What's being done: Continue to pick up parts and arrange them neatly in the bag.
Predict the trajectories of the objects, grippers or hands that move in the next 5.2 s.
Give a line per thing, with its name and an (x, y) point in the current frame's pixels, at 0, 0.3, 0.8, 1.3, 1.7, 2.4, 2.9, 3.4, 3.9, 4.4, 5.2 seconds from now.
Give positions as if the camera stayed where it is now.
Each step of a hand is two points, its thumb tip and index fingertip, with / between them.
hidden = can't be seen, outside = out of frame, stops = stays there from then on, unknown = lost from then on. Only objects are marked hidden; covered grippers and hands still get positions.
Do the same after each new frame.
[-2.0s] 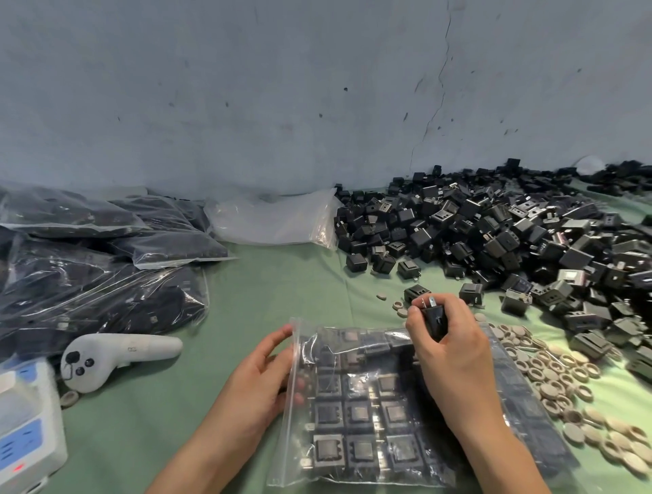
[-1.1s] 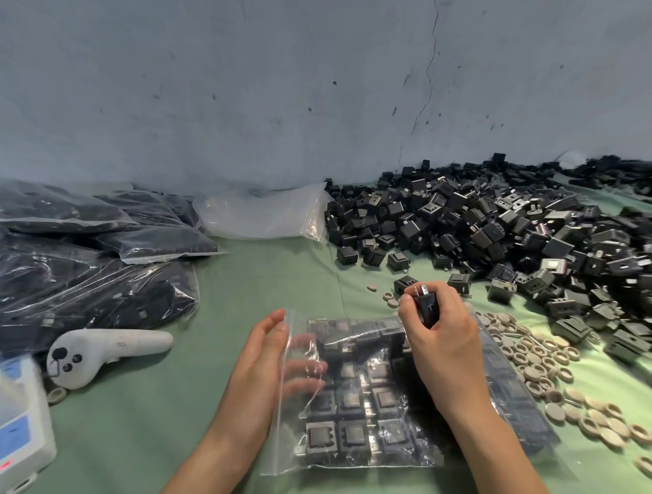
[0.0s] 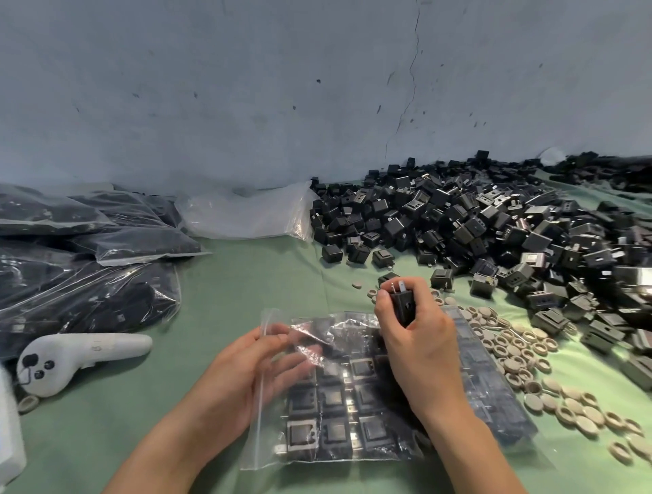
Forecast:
black switch part: (403, 306) (390, 308) (380, 312) (440, 314) (419, 318) (436, 290) (403, 319) (408, 323) (388, 328) (384, 327) (426, 313)
left hand: (292, 342)/(296, 332) (296, 337)/(298, 329) (287, 340)/(293, 332) (287, 336)/(293, 335) (289, 342)/(293, 329) (282, 345)/(292, 326) (292, 349)/(296, 330) (291, 343)/(308, 331) (296, 347)/(304, 323) (300, 354)/(296, 338) (301, 357)/(309, 335)
right hand: (377, 295)/(379, 301) (367, 301)/(368, 298) (358, 308)/(357, 298) (412, 299)/(413, 300) (391, 306)/(391, 311) (396, 313)/(409, 299) (395, 331)/(388, 320) (398, 332)/(390, 330) (374, 337)/(370, 333) (372, 336)/(367, 332) (399, 322)/(405, 315)

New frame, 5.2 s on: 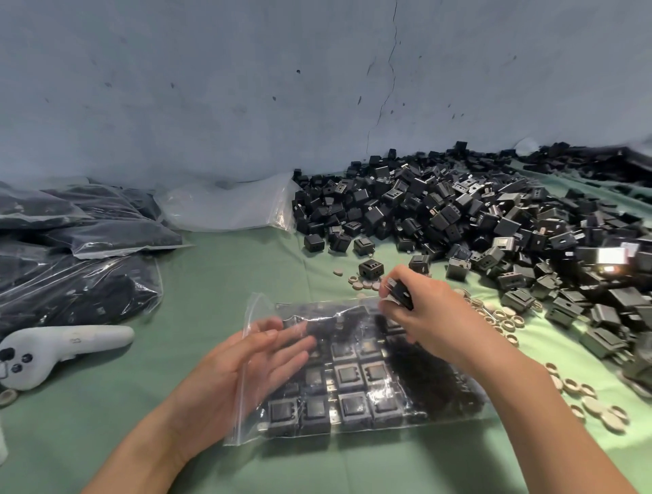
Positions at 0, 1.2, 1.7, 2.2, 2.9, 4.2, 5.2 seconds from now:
clear zip bag of black parts: (357, 369) (362, 367) (370, 370) (355, 372) (353, 370) (362, 362) (364, 363)
black switch part: (400, 294) (369, 290) (284, 337) (262, 331) hidden hidden hidden
left hand: (281, 338)/(290, 319) (208, 296)/(230, 294) (282, 345)/(284, 314) (251, 329)/(254, 324) (250, 318)/(257, 297) (275, 349)/(291, 319) (274, 355)/(285, 312)
right hand: (376, 304)/(381, 297) (345, 305)/(356, 261) (285, 362)/(270, 295) (404, 343)/(396, 307) (389, 314)/(380, 301) (362, 318)/(345, 294) (345, 325)/(338, 285)

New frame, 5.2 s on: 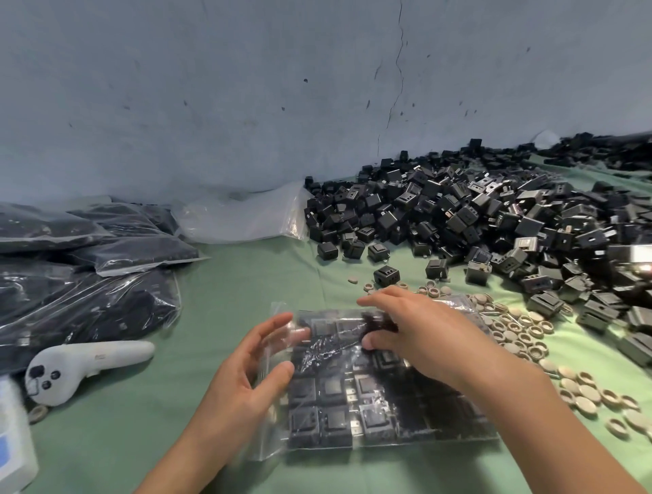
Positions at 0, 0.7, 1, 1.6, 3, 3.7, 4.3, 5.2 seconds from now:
clear zip bag of black parts: (381, 377) (393, 375) (390, 371) (387, 373) (392, 365) (389, 370) (395, 371) (395, 371)
left hand: (290, 368)/(299, 324) (297, 367)/(309, 326) (299, 367)/(309, 327) (248, 323)/(251, 302) (283, 339)/(295, 325) (290, 300)/(294, 300) (358, 260)/(345, 234) (376, 248)/(354, 231)
right hand: (361, 336)/(352, 294) (375, 336)/(361, 319) (392, 315)/(346, 284) (371, 261)/(353, 266) (280, 356)/(270, 351) (373, 299)/(361, 275) (518, 281)/(510, 264) (505, 256)/(498, 243)

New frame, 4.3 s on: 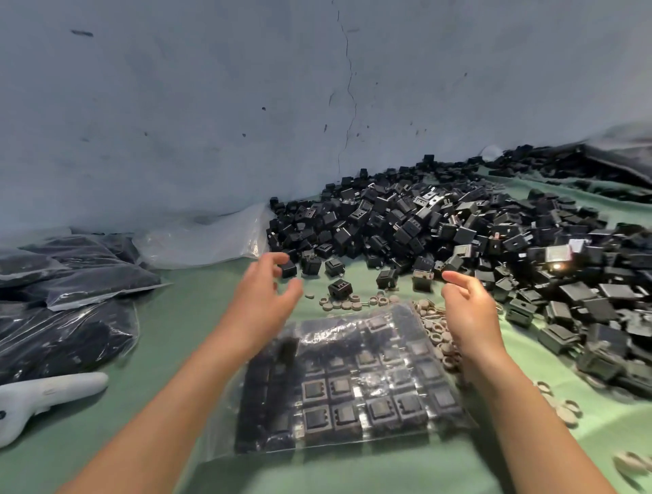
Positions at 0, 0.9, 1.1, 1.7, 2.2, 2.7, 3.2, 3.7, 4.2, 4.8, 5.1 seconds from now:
black switch part: hidden hidden hidden hidden hidden (303, 256) (339, 318) (176, 337) (179, 396) (236, 389) (259, 401)
black switch part: hidden hidden hidden hidden hidden hidden hidden (341, 376) (395, 398) (401, 319) (400, 323)
black switch part: hidden hidden hidden hidden hidden hidden hidden (311, 358) (361, 372) (375, 304) (374, 307)
black switch part: hidden hidden hidden hidden hidden hidden hidden (325, 336) (370, 346) (381, 283) (380, 288)
black switch part: hidden hidden hidden hidden hidden (315, 226) (362, 293) (359, 341) (407, 352) (411, 286) (410, 290)
left hand: (304, 277)/(292, 253) (335, 263)/(314, 248) (329, 264)/(317, 250) (324, 259)/(316, 244) (320, 255)/(313, 242) (313, 227)/(323, 236) (369, 312)/(358, 274) (211, 294)/(219, 295) (180, 374)/(183, 373) (231, 352)/(252, 365) (233, 372)/(241, 371)
right hand: (449, 285)/(443, 271) (441, 263)/(435, 252) (434, 263)/(428, 251) (425, 261)/(419, 249) (427, 257)/(421, 245) (389, 262)/(378, 252) (361, 286)/(325, 293) (351, 324)/(344, 315) (405, 333)/(385, 320) (404, 271)/(390, 262) (407, 275)/(391, 266)

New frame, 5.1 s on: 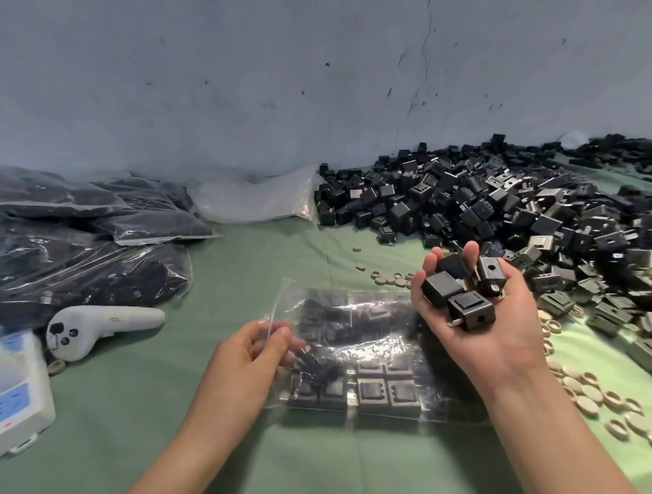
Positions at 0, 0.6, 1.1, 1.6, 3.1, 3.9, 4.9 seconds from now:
black switch part: (316, 365) (342, 352) (342, 352) (342, 352) (342, 352) (342, 352) hidden
black switch part: (472, 310) (441, 337) (368, 356) (255, 341) hidden hidden hidden
black switch part: (442, 288) (411, 312) (410, 316) (408, 320) (382, 318) (276, 336) hidden
black switch part: (452, 268) (422, 289) (371, 305) (425, 296) (396, 290) (434, 292) (422, 290)
black switch part: (490, 275) (462, 297) (407, 309) (461, 305) (433, 294) (468, 295) (456, 289)
left hand: (285, 331)/(292, 331) (236, 293)/(232, 279) (394, 387)/(366, 347) (264, 352)/(256, 324) (301, 302)/(300, 287) (279, 345)/(280, 306) (292, 329)/(296, 299)
right hand: (488, 257)/(471, 245) (461, 276)/(439, 263) (410, 287)/(386, 284) (461, 282)/(438, 272) (433, 271)/(409, 269) (462, 271)/(447, 267) (454, 267)/(434, 269)

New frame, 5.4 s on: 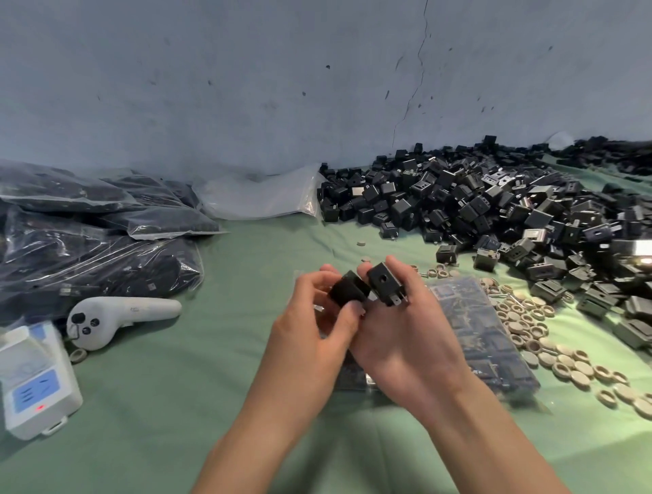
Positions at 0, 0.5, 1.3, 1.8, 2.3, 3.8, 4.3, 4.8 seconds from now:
black switch part: (348, 290) (380, 319) (312, 333) hidden hidden hidden hidden hidden
black switch part: (386, 283) (403, 283) (492, 273) (491, 275) (422, 249) (285, 340) (292, 332) (308, 333)
left hand: (356, 300)/(349, 287) (393, 316)/(383, 302) (302, 321)/(309, 333) (303, 315)/(313, 324) (266, 285)/(269, 281) (287, 319)/(297, 316) (301, 346)/(311, 322) (304, 315)/(319, 313)
right hand: (379, 259)/(364, 279) (396, 258)/(382, 272) (497, 248)/(480, 251) (494, 250)/(477, 253) (428, 244)/(415, 225) (369, 301)/(351, 286) (365, 305)/(358, 286) (332, 332)/(334, 312)

